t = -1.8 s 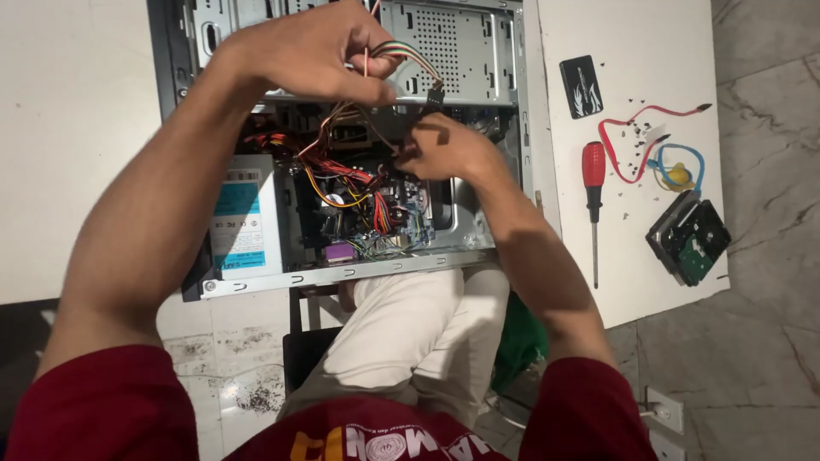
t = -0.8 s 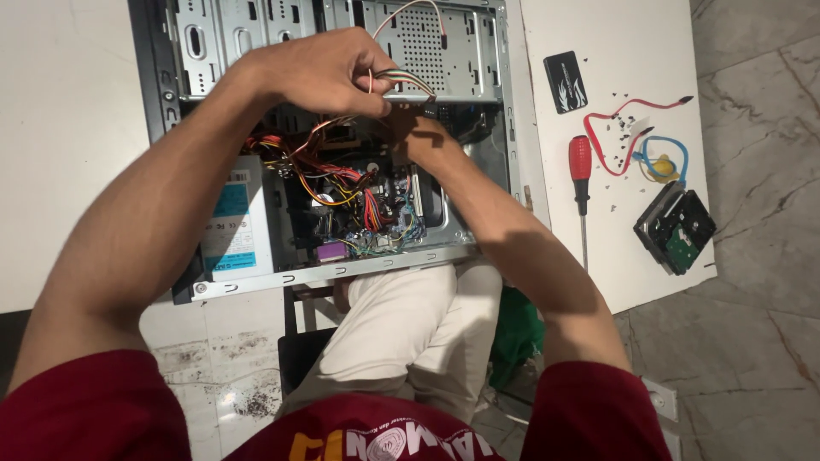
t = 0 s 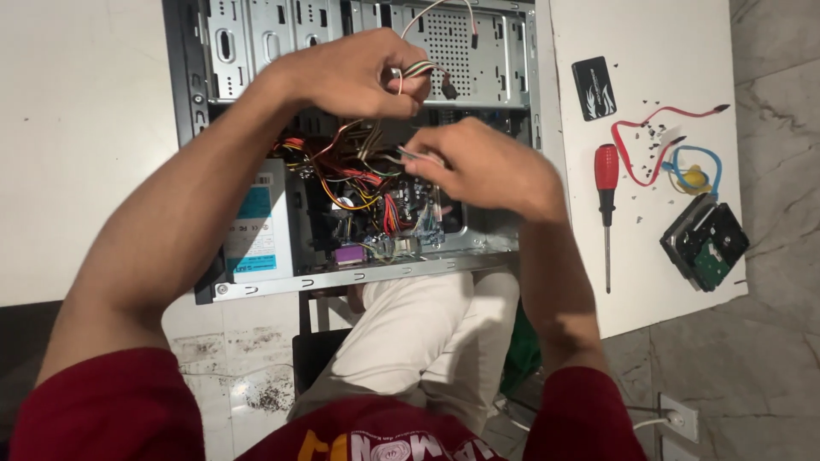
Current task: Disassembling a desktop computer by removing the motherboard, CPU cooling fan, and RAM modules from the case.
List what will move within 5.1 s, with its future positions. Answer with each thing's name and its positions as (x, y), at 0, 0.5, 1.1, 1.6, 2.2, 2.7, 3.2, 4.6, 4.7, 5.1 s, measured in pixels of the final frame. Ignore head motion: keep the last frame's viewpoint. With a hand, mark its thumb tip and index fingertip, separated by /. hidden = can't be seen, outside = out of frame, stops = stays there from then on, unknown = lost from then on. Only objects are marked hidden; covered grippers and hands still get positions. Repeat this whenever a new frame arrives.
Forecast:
bundle of thin multicolored wires: (404, 77) (409, 78) (412, 85) (409, 115) (411, 95) (392, 77) (390, 73) (398, 108) (398, 113) (382, 91)
left hand: (402, 110)/(377, 100) (405, 109)/(386, 93) (407, 121)/(398, 110) (409, 166)/(421, 151) (411, 123)/(394, 141) (404, 108)/(380, 127) (416, 100)/(376, 122) (369, 160)/(365, 151) (364, 150)/(355, 146) (384, 131)/(374, 142)
right hand: (415, 166)/(418, 167) (427, 157)/(436, 172) (440, 155)/(440, 168) (419, 129)/(419, 118) (475, 75)/(474, 122) (404, 207)/(385, 171) (393, 203)/(393, 182) (415, 156)/(413, 133) (428, 167)/(424, 158) (421, 218)/(427, 199)

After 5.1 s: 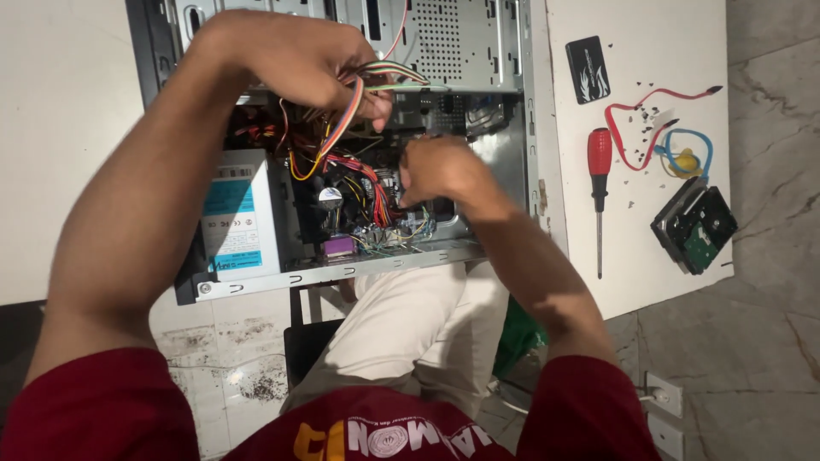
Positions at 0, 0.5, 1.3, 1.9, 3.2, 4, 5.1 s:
bundle of thin multicolored wires: (369, 77) (364, 58) (384, 106) (399, 150) (400, 155) (402, 156) (402, 162)
left hand: (372, 120)/(363, 130) (377, 89)/(361, 109) (381, 138)/(363, 153) (362, 198)/(363, 168) (366, 168)/(382, 160) (373, 176)/(388, 159) (379, 167)/(388, 158)
right hand: (414, 207)/(419, 188) (410, 202)/(416, 193) (407, 196)/(413, 200) (403, 197)/(410, 206) (393, 194)/(399, 198) (389, 193)/(396, 195) (388, 194)/(395, 192)

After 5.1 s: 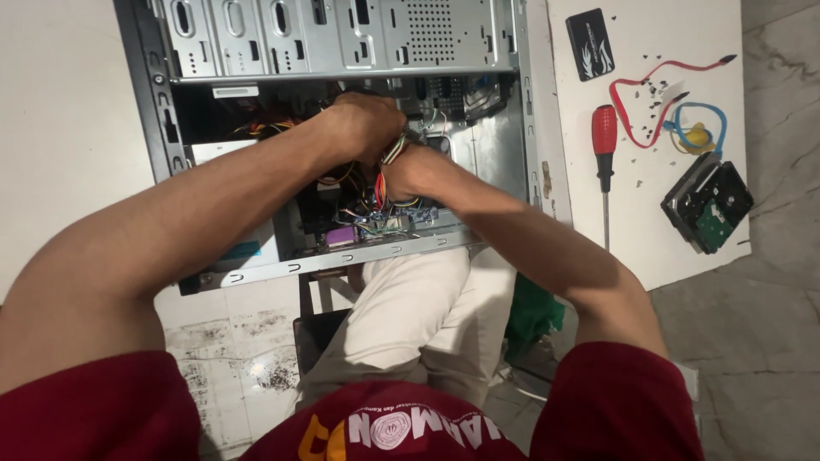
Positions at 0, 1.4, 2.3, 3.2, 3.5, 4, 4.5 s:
bundle of thin multicolored wires: (395, 149) (404, 130) (397, 146) (373, 159) (367, 170) stops
thick red, orange and yellow power cable: (381, 187) (381, 187) (381, 187) (376, 196) (376, 198) (378, 204) (375, 204)
left hand: (371, 154)/(381, 144) (354, 175)/(369, 158) (382, 170)/(349, 171) (340, 185)/(343, 158) (342, 181)/(352, 157) (369, 165)/(366, 161) (365, 168)/(365, 166)
right hand: (381, 182)/(389, 180) (417, 175)/(421, 184) (443, 147)/(446, 164) (386, 221)/(401, 203) (389, 215)/(367, 185) (387, 215)/(378, 198) (394, 212)/(396, 202)

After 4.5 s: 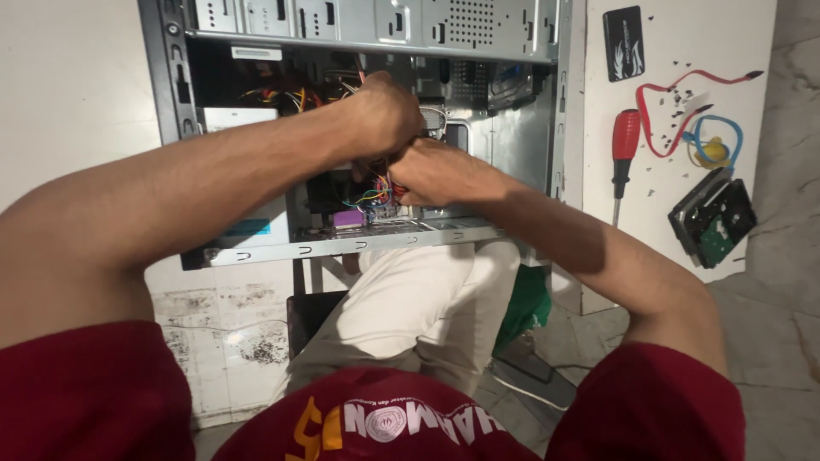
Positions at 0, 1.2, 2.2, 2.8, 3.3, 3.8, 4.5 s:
left hand: (384, 147)/(384, 144) (348, 160)/(375, 137) (357, 161)/(371, 140) (353, 159)/(363, 143) (344, 160)/(362, 147) (350, 178)/(363, 142) (362, 165)/(373, 140)
right hand: (410, 197)/(413, 186) (402, 198)/(420, 182) (402, 181)/(396, 185) (397, 179)/(386, 171) (389, 170)/(388, 174) (397, 174)/(392, 166) (390, 180)/(384, 168)

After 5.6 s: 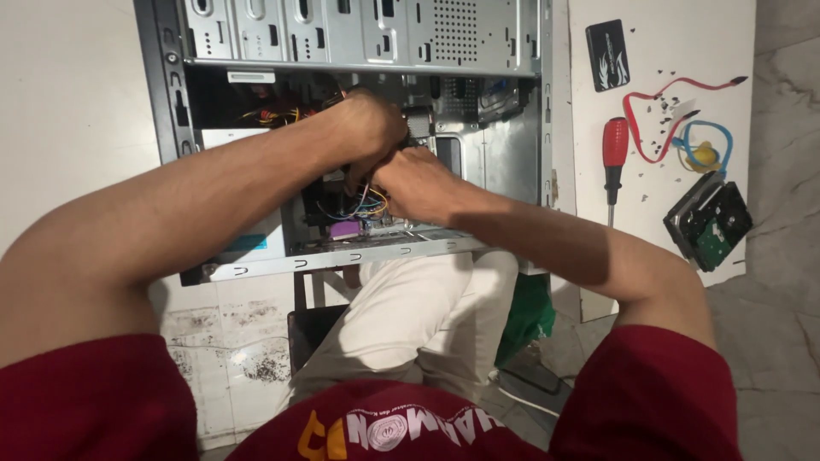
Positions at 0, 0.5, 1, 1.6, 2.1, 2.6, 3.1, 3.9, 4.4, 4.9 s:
bundle of thin multicolored wires: (365, 172) (365, 168) (360, 165) (365, 158) (362, 144) (355, 140) (357, 139) (377, 137) (375, 150) (366, 136)
thick red, orange and yellow power cable: (378, 195) (377, 192) (373, 189) (380, 179) (384, 167) (386, 175) (386, 170) (395, 172) (391, 180) (386, 176)
left hand: (363, 169)/(377, 146) (389, 147)/(375, 135) (336, 170)/(361, 141) (362, 142)/(376, 120) (386, 121)/(395, 109) (357, 160)/(382, 128) (367, 174)/(369, 146) (347, 157)/(354, 140) (346, 167)/(346, 134) (346, 137)/(360, 107)
right hand: (384, 199)/(388, 193) (384, 197)/(387, 190) (382, 188)/(387, 185) (391, 181)/(397, 189) (382, 181)/(402, 183) (370, 162)/(417, 174) (381, 141)/(413, 148) (406, 200)/(420, 184) (392, 204)/(401, 177) (399, 197)/(395, 169)

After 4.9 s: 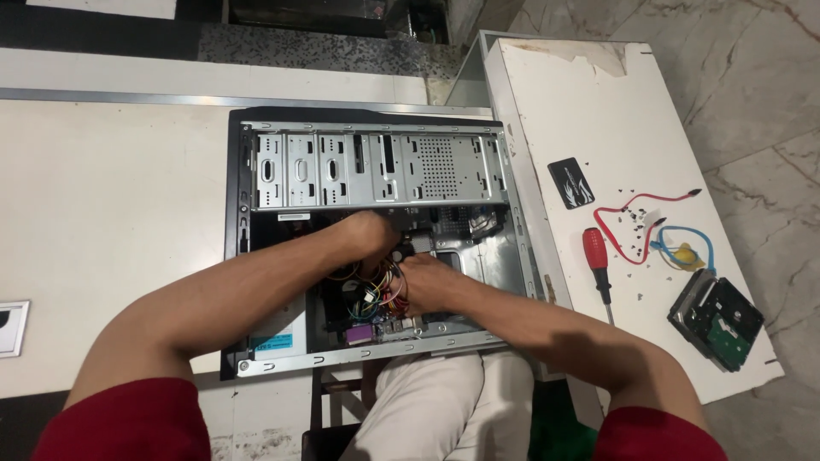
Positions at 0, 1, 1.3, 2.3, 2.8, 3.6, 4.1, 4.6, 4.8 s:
bundle of thin multicolored wires: (382, 271) (379, 286) (376, 289) (375, 288) (371, 271) (353, 261) (348, 260) (344, 255) (343, 251)
thick red, orange and yellow power cable: (396, 297) (394, 302) (394, 306) (396, 306) (397, 276) (384, 279) (379, 286) (376, 279) (380, 268)
left hand: (366, 274)/(377, 250) (378, 286)/(385, 267) (389, 288)/(393, 271) (384, 277)/(385, 267) (365, 275)/(376, 261) (337, 278)/(360, 265) (330, 275)/(353, 265) (332, 266)/(349, 261) (331, 254)/(347, 251)
right hand: (408, 315)/(404, 291) (409, 313)/(412, 297) (404, 316)/(405, 299) (408, 319)/(410, 306) (410, 282)/(410, 254) (417, 266)/(401, 242) (415, 275)/(414, 258) (435, 245)/(446, 253) (445, 260)/(450, 256)

